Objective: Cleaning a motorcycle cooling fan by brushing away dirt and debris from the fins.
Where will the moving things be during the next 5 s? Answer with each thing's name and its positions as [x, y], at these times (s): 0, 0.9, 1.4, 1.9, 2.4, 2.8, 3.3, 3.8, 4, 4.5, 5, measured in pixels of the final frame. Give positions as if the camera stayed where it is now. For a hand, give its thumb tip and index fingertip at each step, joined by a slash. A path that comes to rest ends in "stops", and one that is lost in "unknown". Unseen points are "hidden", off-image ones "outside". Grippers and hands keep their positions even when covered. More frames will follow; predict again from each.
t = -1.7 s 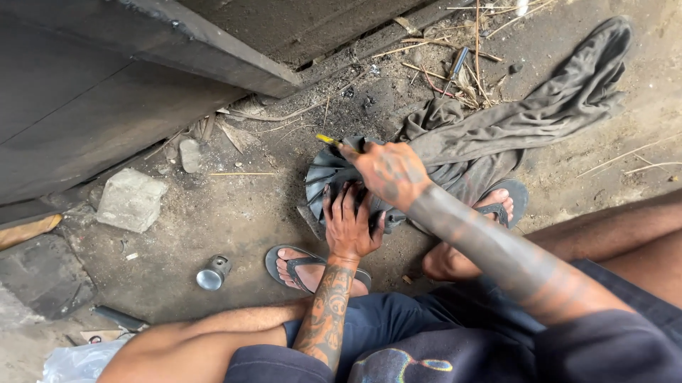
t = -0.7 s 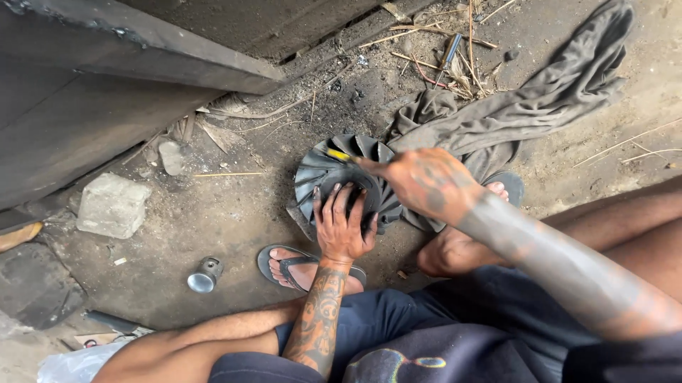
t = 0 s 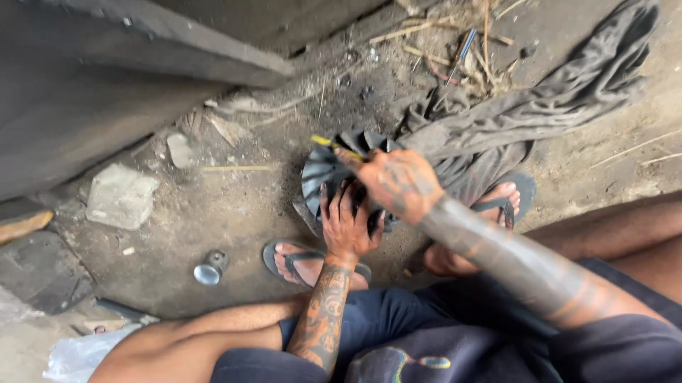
yellow toothbrush: [332, 146] [341, 153] [354, 157] [337, 145] [331, 138] [323, 138] [340, 149] [350, 153] [322, 142] [345, 154] [355, 159]
right hand: [374, 175]/[345, 163] [379, 172]/[349, 165] [400, 173]/[371, 171] [375, 168]/[346, 159] [377, 157]/[343, 152] [368, 149]/[337, 147] [388, 157]/[356, 154] [381, 167]/[355, 144] [355, 162]/[330, 151] [378, 158]/[354, 140] [391, 173]/[361, 163]

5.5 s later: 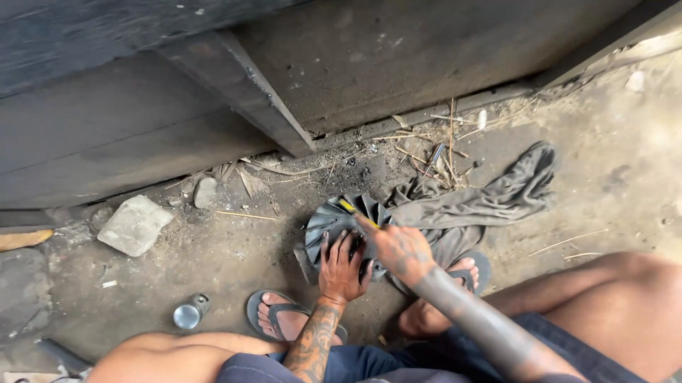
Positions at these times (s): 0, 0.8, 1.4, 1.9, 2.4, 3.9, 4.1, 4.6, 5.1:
yellow toothbrush: [356, 213] [352, 215] [336, 197] [341, 206] [344, 203] [345, 204] [333, 194] [328, 194] [343, 203]
right hand: [381, 238]/[358, 218] [370, 250]/[358, 226] [357, 224]/[345, 205] [361, 227]/[352, 216] [367, 221]/[360, 212] [366, 223]/[355, 208] [357, 210]/[348, 197] [351, 212]/[343, 198] [364, 222]/[351, 204]

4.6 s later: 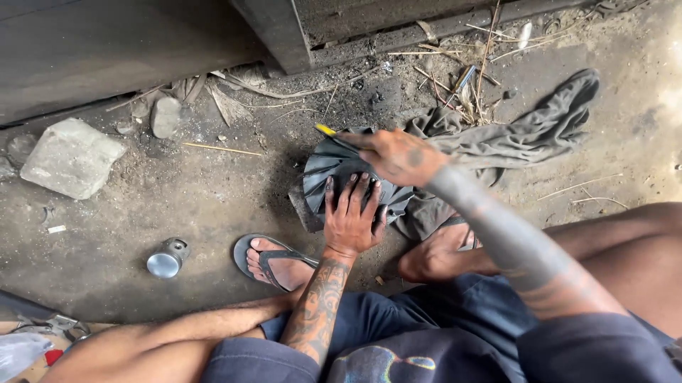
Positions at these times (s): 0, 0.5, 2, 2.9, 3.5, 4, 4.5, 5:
yellow toothbrush: [330, 132] [350, 145] [373, 158] [337, 136] [351, 152] [360, 119] [323, 115] [321, 134]
dark finned cooling fan: [356, 178] [351, 177] [354, 175] [349, 173] [347, 175] [352, 162] [345, 163] [343, 169]
left hand: [384, 206]/[380, 181] [381, 204]/[377, 181] [382, 201]/[378, 178] [381, 199]/[378, 178] [380, 200]/[375, 180] [387, 189]/[381, 161] [381, 189]/[373, 159] [375, 195]/[370, 171]
right hand: [362, 158]/[349, 138] [380, 171]/[360, 146] [397, 192]/[379, 169] [369, 166]/[351, 146] [382, 180]/[360, 159] [397, 134]/[384, 125] [369, 135]/[348, 121] [349, 161]/[341, 146]

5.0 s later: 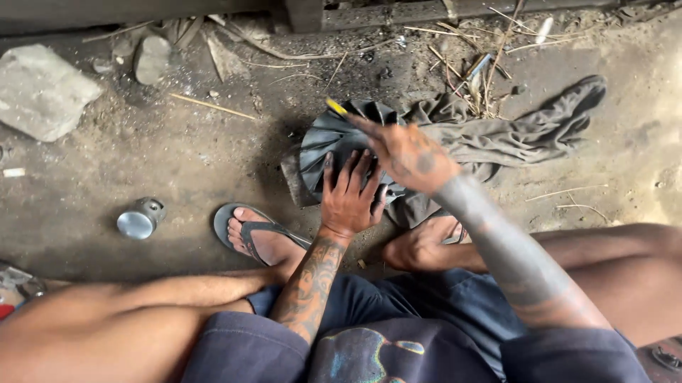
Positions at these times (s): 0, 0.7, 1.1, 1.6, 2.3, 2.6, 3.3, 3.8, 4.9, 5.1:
yellow toothbrush: [341, 111] [347, 110] [345, 104] [351, 118] [505, 153] [511, 163] [499, 161] [453, 160] [442, 155] [442, 172]
dark finned cooling fan: [355, 152] [357, 154] [356, 151] [353, 153] [360, 174] [370, 188] [384, 205] [392, 211] [372, 196] [368, 192]
left hand: [384, 186]/[383, 159] [386, 190]/[381, 165] [379, 186]/[380, 163] [381, 186]/[381, 163] [391, 201]/[387, 174] [396, 207]/[391, 183] [385, 231]/[397, 198] [386, 238]/[410, 202] [391, 229]/[383, 192] [364, 198]/[348, 180]
right hand: [367, 146]/[359, 128] [377, 144]/[363, 135] [377, 157]/[355, 118] [375, 160]/[356, 132] [504, 183]/[505, 147] [500, 192]/[523, 152] [497, 182]/[490, 174] [457, 185]/[452, 172] [451, 188]/[444, 174] [455, 204]/[446, 188]

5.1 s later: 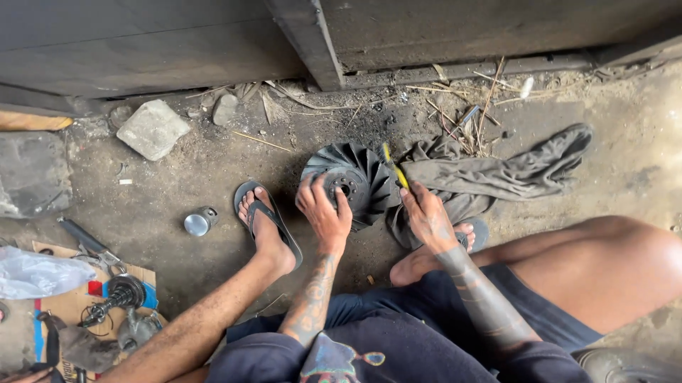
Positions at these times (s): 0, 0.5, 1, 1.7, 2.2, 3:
yellow toothbrush: [396, 170] [364, 163] [355, 145] [355, 149] [356, 162] [350, 146]
dark finned cooling fan: [345, 185] [346, 168] stops
left hand: [341, 189]/[331, 175] [333, 160]/[312, 154] [334, 158]/[309, 146] stops
right hand: [403, 192]/[403, 185] [384, 193]/[373, 171] [382, 173]/[366, 155] [382, 172]/[366, 159] [385, 186]/[367, 168] [375, 167]/[361, 163]

